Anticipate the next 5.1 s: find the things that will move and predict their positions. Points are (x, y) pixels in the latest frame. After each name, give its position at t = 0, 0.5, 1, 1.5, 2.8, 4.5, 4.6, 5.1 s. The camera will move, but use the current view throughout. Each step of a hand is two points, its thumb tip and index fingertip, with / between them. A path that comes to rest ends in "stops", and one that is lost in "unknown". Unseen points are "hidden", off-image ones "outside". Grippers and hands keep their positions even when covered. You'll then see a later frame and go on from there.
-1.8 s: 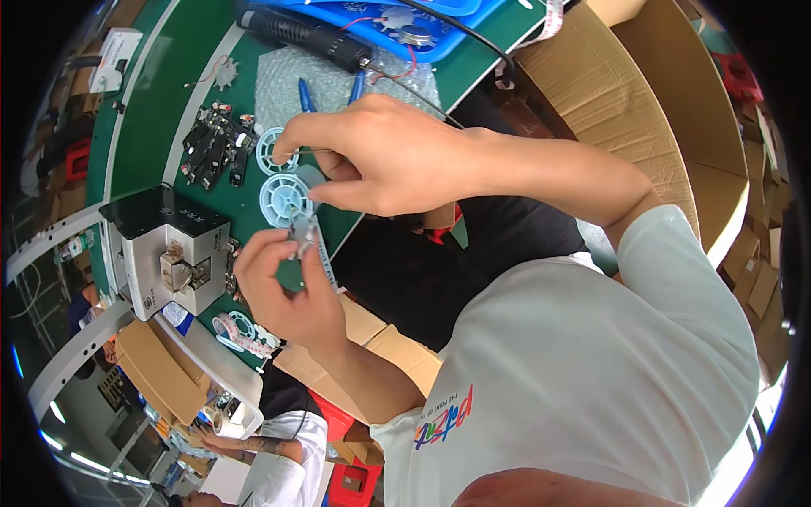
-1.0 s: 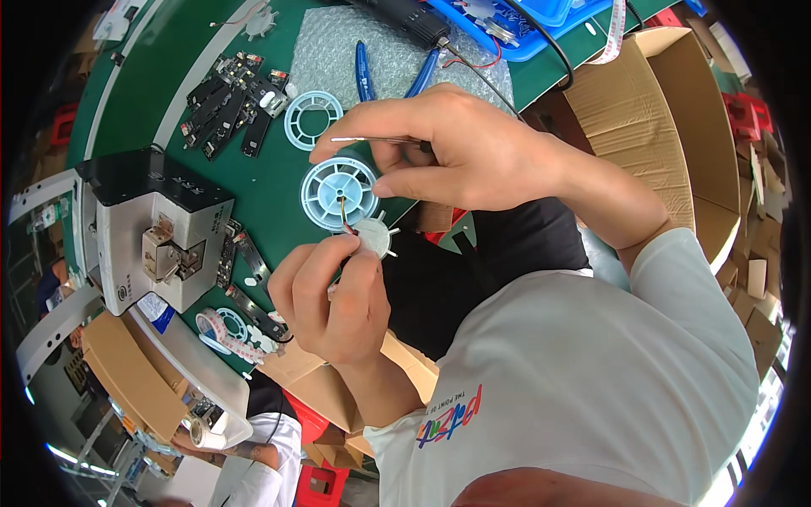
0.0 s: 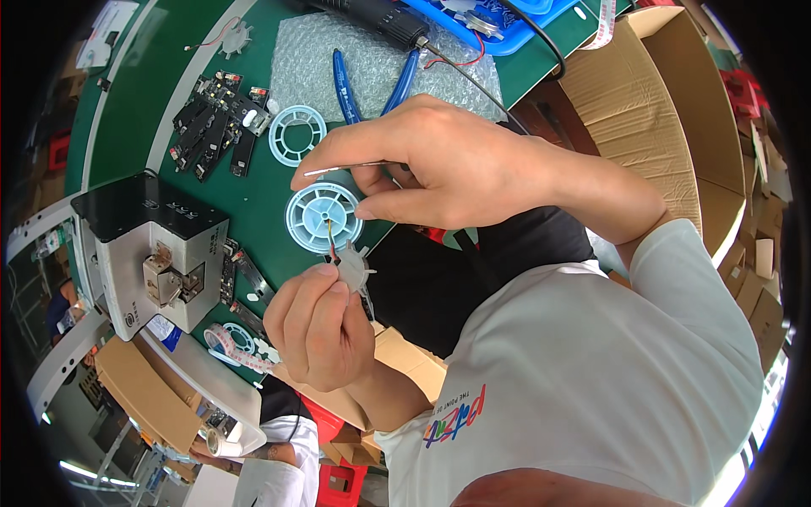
light blue handheld fan body: (327, 226) (326, 227) (323, 230) (323, 230) (333, 232) (331, 212) (330, 212) (349, 247)
gray fan motor with impeller: (351, 267) (351, 265) (328, 252) (297, 225) (308, 209) (312, 192) (312, 192) (329, 227)
black circuit board: hidden hidden (357, 294) (357, 294) (364, 293) (343, 277) (343, 277) (384, 288)
small black screwdriver: (367, 165) (366, 168) (360, 164) (316, 178) (325, 141) (332, 127) (331, 126) (357, 109)
left hand: (341, 282)/(341, 282) (341, 274)/(341, 278) (330, 257)/(306, 255) (306, 241)/(276, 227) (304, 230)/(284, 212) (293, 207)/(280, 178) (293, 206)/(280, 177) (370, 267)/(322, 255)
right hand: (379, 200)/(319, 188) (377, 199)/(318, 187) (367, 209)/(322, 194) (337, 219)/(332, 205) (326, 205)/(338, 180) (313, 191)/(307, 175) (312, 190)/(307, 174) (332, 177)/(325, 153)

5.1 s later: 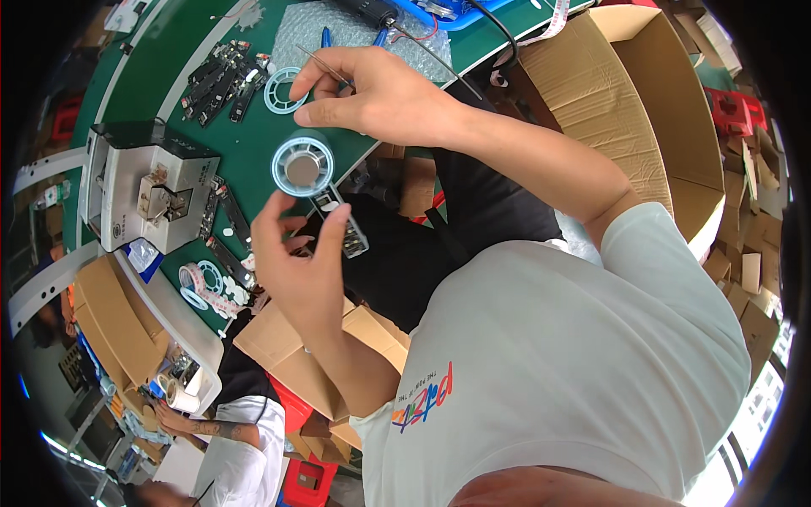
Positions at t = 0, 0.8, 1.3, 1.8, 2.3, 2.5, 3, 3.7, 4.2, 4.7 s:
light blue handheld fan body: (317, 188) (266, 152) (271, 148) (269, 159) (272, 154) (269, 155) (269, 155) (278, 164) stops
gray fan motor with impeller: (302, 169) (245, 134) (247, 132) (244, 138) (240, 143) (238, 146) (238, 146) (248, 151) stops
light blue ring grille: (286, 90) (286, 90) (286, 90) (286, 90) (286, 90) (286, 90) (286, 90) (255, 76) (237, 133) (244, 144)
black circuit board: (345, 228) (280, 183) (272, 183) (262, 191) (274, 212) (271, 209) (280, 195) (287, 237) stops
small black screwdriver: (335, 74) (313, 76) hidden hidden hidden hidden (310, 74) hidden hidden hidden
left hand: (333, 206)/(293, 195) (290, 167)/(260, 174) (281, 173)/(255, 175) (269, 181)/(258, 177) (280, 200)/(266, 190) (283, 199)/(274, 194) (283, 197)/(274, 194) (263, 173)/(254, 182) (211, 160)/(220, 149) (217, 164)/(221, 154)
right hand: (307, 119)/(305, 105) (307, 110)/(307, 100) (317, 74)/(278, 53) (281, 125)/(241, 123) (271, 124)/(240, 132) (277, 117)/(241, 117) (370, 58)/(352, 52) (282, 70)/(272, 62) (232, 115)/(221, 122) (249, 119)/(246, 122)

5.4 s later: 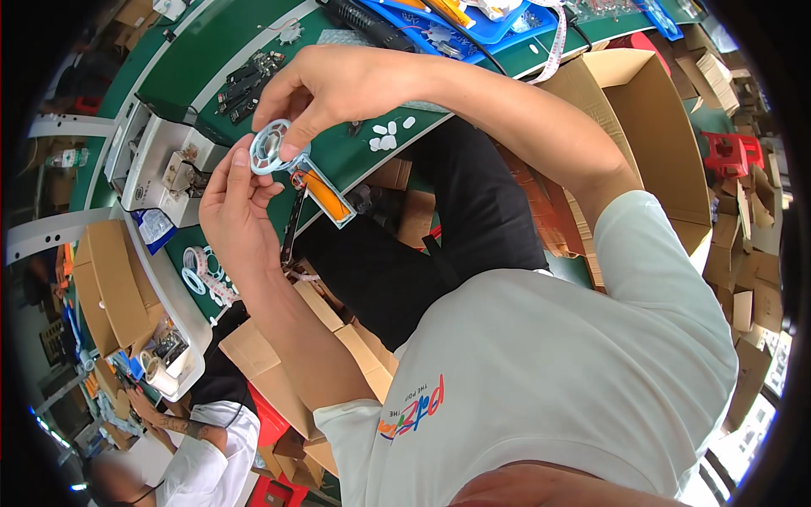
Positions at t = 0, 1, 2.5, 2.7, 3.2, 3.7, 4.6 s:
light blue handheld fan body: (299, 165) (299, 164) (295, 160) (295, 160) (284, 157) (287, 158) (291, 169)
light blue ring grille: (270, 147) (271, 146) (273, 138) (271, 139) (261, 125) (260, 121) (264, 140)
black circuit board: (293, 226) (293, 225) (290, 225) (287, 220) (277, 221) (279, 235) (297, 239)
left hand: (242, 155)/(248, 141) (242, 154)/(242, 147) (265, 155)/(257, 147) (262, 153)/(257, 145) (246, 146)/(246, 139) (236, 144)/(239, 135) (250, 171)/(233, 139)
right hand: (276, 153)/(275, 133) (278, 149)/(273, 128) (298, 153)/(273, 131) (298, 153)/(274, 134) (277, 144)/(264, 128) (269, 143)/(257, 124) (282, 152)/(270, 133)

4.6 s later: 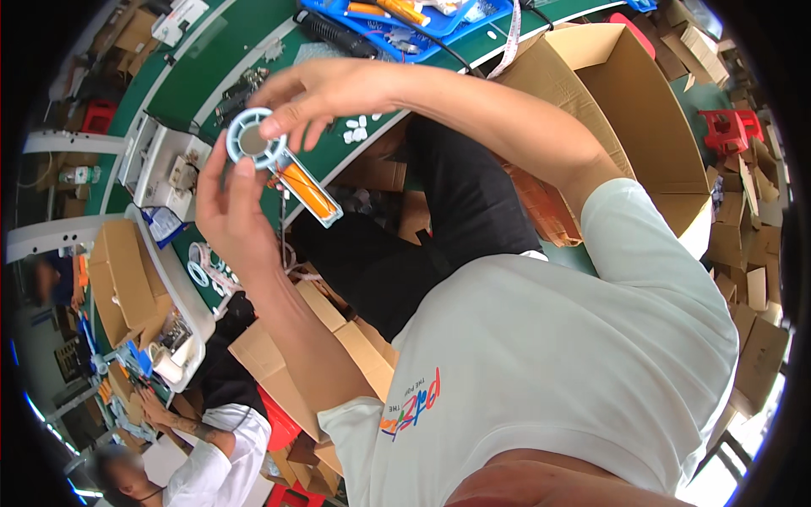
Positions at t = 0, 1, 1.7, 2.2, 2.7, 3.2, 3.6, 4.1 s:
light blue handheld fan body: (278, 160) (344, 162) (344, 141) (336, 163) (325, 172) (315, 165) (286, 162) (294, 157)
gray fan motor with impeller: (255, 138) hidden (343, 142) (326, 155) (312, 166) (290, 148) (263, 146) (272, 150)
light blue ring grille: (255, 138) (354, 167) (339, 141) (343, 178) (310, 165) (289, 148) (263, 146) (272, 150)
black circuit board: (281, 215) hidden hidden hidden hidden hidden (289, 198) (306, 214)
left hand: (243, 163)/(230, 139) (317, 176)/(290, 135) (342, 163)/(300, 116) (328, 179)/(298, 135) (328, 197)/(292, 152) (318, 186)/(290, 161) (304, 191)/(280, 177) (294, 184)/(294, 178)
right hand: (267, 144)/(260, 133) (331, 166)/(333, 141) (354, 156)/(329, 117) (352, 190)/(319, 144) (323, 182)/(306, 146) (309, 160)/(292, 132) (279, 151)/(281, 140) (357, 92)/(322, 85)

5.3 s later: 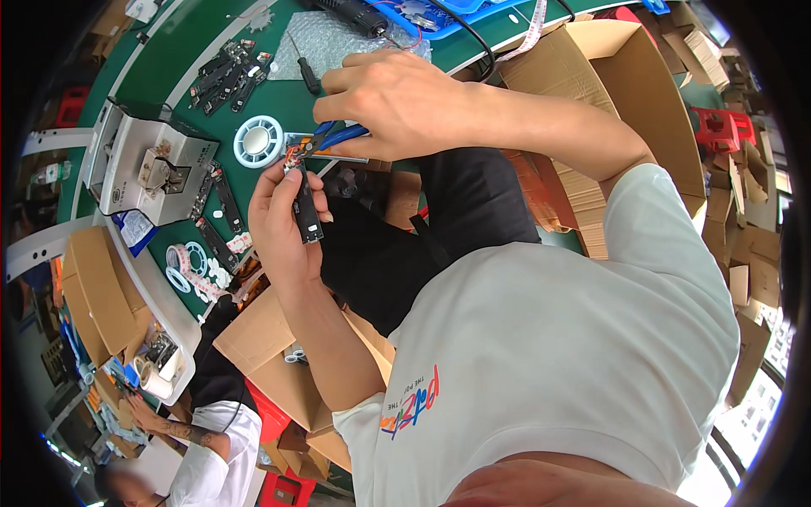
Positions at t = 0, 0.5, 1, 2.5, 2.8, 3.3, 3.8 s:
right hand: (348, 137)/(344, 114) (347, 139)/(343, 116) (344, 142)/(336, 119) (348, 147)/(336, 123) (351, 147)/(339, 123) (350, 147)/(340, 123) (347, 153)/(337, 129)

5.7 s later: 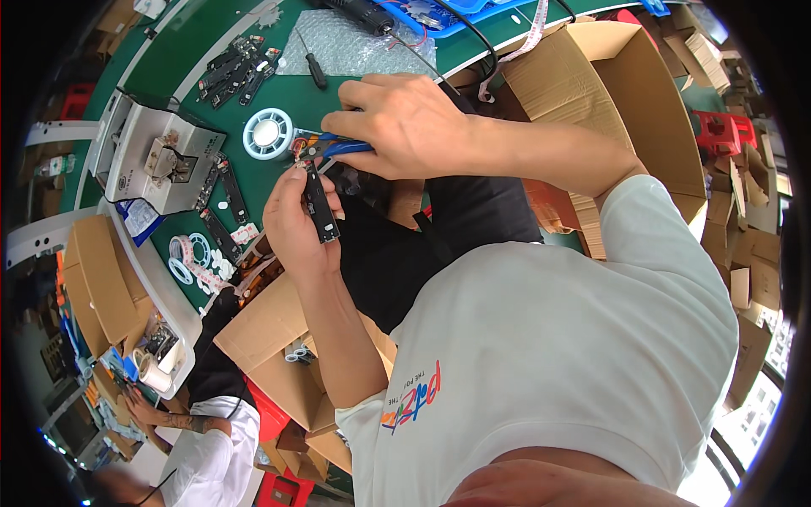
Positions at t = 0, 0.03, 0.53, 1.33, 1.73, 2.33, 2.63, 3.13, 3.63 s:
black circuit board: (319, 205) (319, 208) (257, 241) (277, 239) (295, 212) (305, 212) (311, 207) (252, 254) hidden
blue-handled wire cutters: (337, 144) (339, 146) (349, 84) (327, 82) stops
small white oval cap: hidden hidden hidden (358, 117) (334, 141) (297, 192) (300, 190) hidden hidden
left hand: (293, 174)/(308, 162) (292, 175)/(307, 162) (229, 226)/(229, 207) (272, 224)/(254, 193) (300, 208)/(278, 176) (279, 211)/(286, 171) (287, 208)/(291, 166) (251, 259)/(236, 245) (146, 358)/(143, 363)
right hand: (356, 146)/(344, 124) (355, 146)/(343, 123) (367, 89)/(343, 61) (383, 103)/(377, 94) (357, 135)/(351, 128) (324, 189)/(319, 188) (321, 192)/(321, 188) (336, 214)/(320, 198) (352, 194)/(350, 192)

